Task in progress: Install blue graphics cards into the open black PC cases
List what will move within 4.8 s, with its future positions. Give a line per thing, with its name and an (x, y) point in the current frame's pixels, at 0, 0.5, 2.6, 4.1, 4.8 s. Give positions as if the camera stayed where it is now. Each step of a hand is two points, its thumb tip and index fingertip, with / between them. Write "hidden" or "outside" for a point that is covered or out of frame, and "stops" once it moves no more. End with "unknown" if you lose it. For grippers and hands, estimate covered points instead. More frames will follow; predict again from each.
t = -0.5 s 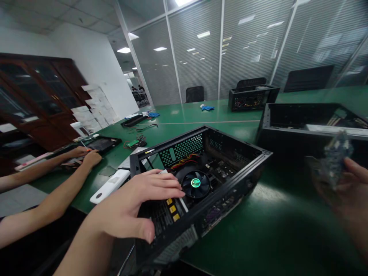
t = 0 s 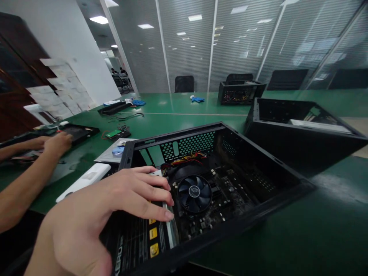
blue graphics card: (281, 157) (249, 162) (274, 196) (274, 218) (271, 214)

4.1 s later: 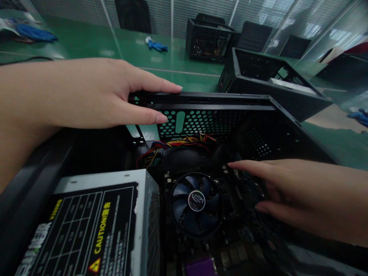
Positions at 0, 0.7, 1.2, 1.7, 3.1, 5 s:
blue graphics card: (253, 199) (251, 197) (252, 199) hidden (252, 200) (260, 217)
left hand: (165, 120)/(177, 90) (159, 122)/(172, 92) (162, 122)/(170, 93) (166, 120)/(169, 93) (167, 120)/(169, 93) (156, 110)/(160, 90)
right hand: (258, 198)/(226, 174) (261, 181)/(236, 178) (257, 179)/(233, 172) unknown

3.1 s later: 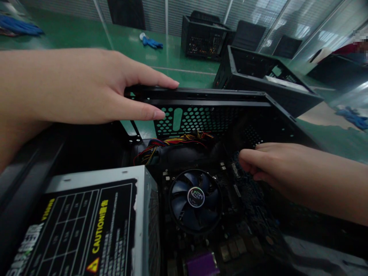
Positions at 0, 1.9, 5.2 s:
black PC case with dark fan: (184, 193) (184, 193) (135, 75)
blue graphics card: (250, 195) (258, 211) hidden
left hand: (164, 115)/(166, 90) (153, 106)/(156, 87) (139, 94)/(110, 70)
right hand: (263, 170)/(249, 176) (255, 201)/(257, 215) unknown

